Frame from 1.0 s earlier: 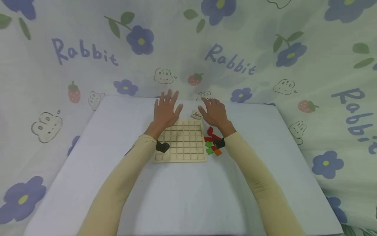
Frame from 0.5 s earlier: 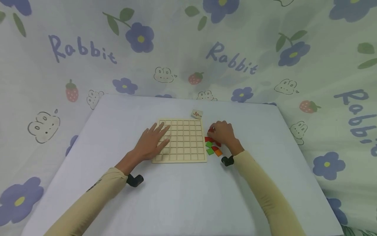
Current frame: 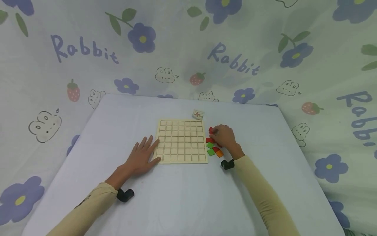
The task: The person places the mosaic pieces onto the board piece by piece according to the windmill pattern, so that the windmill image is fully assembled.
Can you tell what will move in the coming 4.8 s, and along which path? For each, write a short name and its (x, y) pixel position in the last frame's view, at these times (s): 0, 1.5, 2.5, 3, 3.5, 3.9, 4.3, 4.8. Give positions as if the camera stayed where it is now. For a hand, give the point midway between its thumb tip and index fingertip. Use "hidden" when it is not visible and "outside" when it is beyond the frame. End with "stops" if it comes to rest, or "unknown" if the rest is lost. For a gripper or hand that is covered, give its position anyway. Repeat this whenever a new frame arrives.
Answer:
red quarter-circle tile: (211, 130) (182, 129) stops
right hand: (208, 135) (179, 127) (191, 127) (206, 135) (210, 145) (208, 144) (208, 146) (206, 147)

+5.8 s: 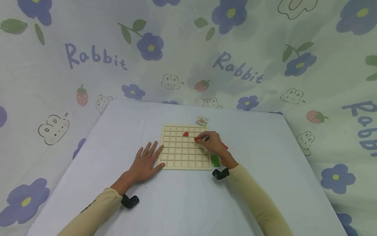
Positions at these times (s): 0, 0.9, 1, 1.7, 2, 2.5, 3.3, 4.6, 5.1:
red quarter-circle tile: (197, 139) (185, 140) stops
red quarter-circle tile: (216, 136) (216, 136) (216, 136) (216, 136) (216, 136) (215, 135) (213, 135) (192, 138) (192, 139)
right hand: (194, 141) (183, 140) (181, 141) (184, 140) (191, 138) (209, 136) (211, 136) (188, 138) (188, 140)

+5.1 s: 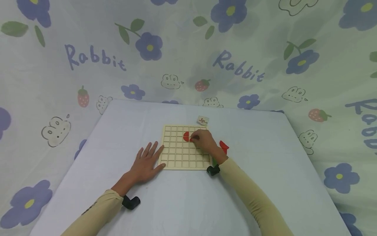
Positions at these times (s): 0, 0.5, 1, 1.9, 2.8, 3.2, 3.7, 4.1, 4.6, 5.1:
red quarter-circle tile: (213, 146) (213, 146) (213, 146) (213, 145) (202, 140) (198, 140) stops
right hand: (188, 140) (193, 138) (205, 138) (210, 148) (199, 140) (194, 139) (196, 139) (205, 139) (216, 143) (218, 146)

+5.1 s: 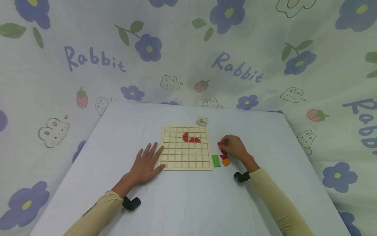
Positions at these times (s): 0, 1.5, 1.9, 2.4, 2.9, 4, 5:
red quarter-circle tile: (221, 144) (196, 143) (192, 145) stops
red quarter-circle tile: (227, 148) (227, 148) (227, 148) (227, 148) hidden (229, 149) (209, 147)
right hand: (218, 146) (192, 144) (187, 146) (188, 148) (205, 146) (222, 151) (203, 149)

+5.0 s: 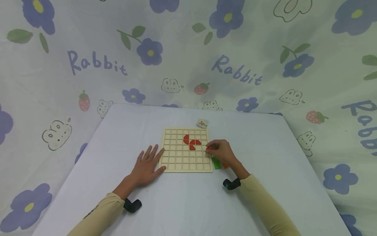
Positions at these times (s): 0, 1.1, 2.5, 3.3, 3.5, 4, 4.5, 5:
red quarter-circle tile: (209, 149) (192, 153) stops
red quarter-circle tile: (224, 159) (224, 159) (223, 158) (223, 159) (224, 161) (219, 155) (200, 142) (188, 144)
right hand: (203, 150) (188, 154) (213, 162) (217, 163) (219, 163) (214, 158) (197, 144) (185, 143)

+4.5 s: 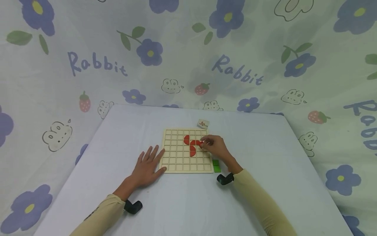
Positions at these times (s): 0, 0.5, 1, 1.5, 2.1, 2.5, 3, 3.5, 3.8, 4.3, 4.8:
red quarter-circle tile: (200, 143) (189, 144) (186, 147) stops
red quarter-circle tile: (230, 161) (230, 161) (230, 161) (230, 161) (230, 161) (230, 161) (230, 165) (224, 164) (224, 161) (213, 151) (193, 142)
right hand: (197, 145) (185, 144) (181, 146) (192, 150) (217, 158) (227, 165) (228, 169) (220, 167) (220, 166) (209, 154) (189, 143)

